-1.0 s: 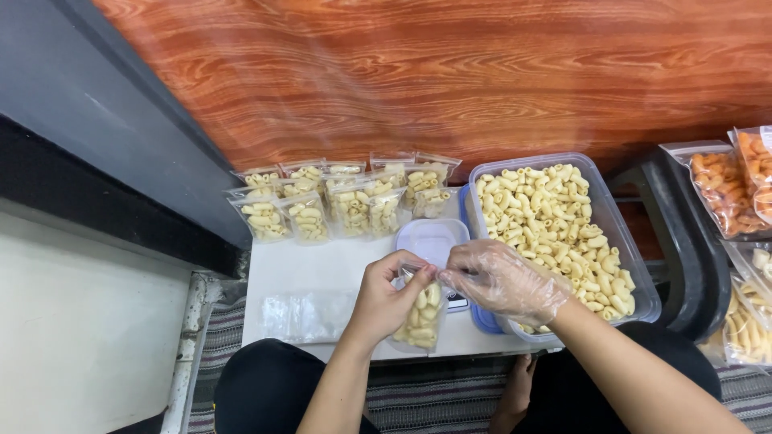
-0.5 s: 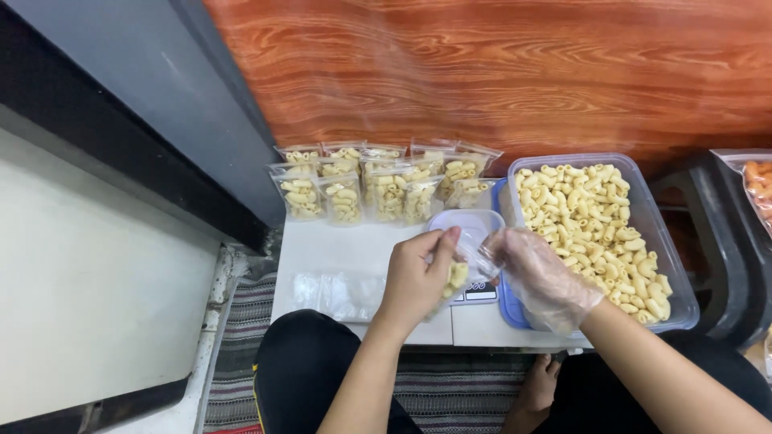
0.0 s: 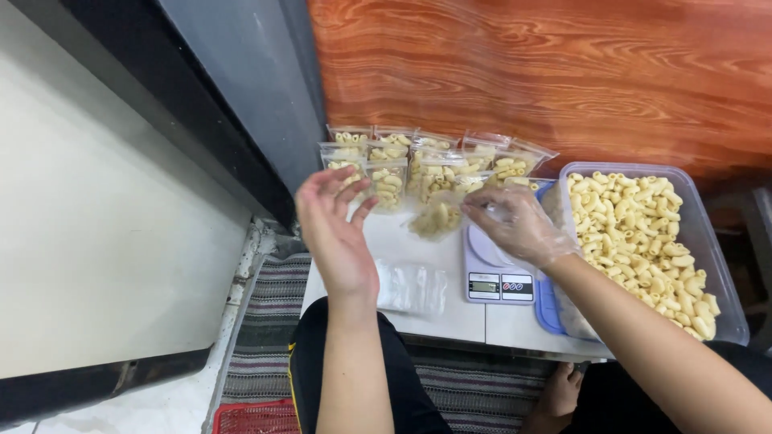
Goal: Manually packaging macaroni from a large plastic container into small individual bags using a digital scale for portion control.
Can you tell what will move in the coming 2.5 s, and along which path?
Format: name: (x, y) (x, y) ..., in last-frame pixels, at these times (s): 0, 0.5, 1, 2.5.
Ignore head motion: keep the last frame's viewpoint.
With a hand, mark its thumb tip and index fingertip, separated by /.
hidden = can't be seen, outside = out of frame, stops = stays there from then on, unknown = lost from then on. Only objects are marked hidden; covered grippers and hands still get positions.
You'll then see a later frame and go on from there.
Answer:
small clear bag of macaroni: (437, 216) (352, 191) (355, 195) (385, 227)
left hand: (305, 187)/(332, 171) (233, 206)/(266, 191) (236, 199)/(269, 187) (316, 191)/(332, 193)
right hand: (467, 213)/(467, 204) (355, 186)/(354, 180) (355, 185)/(357, 176) (352, 177)/(350, 169)

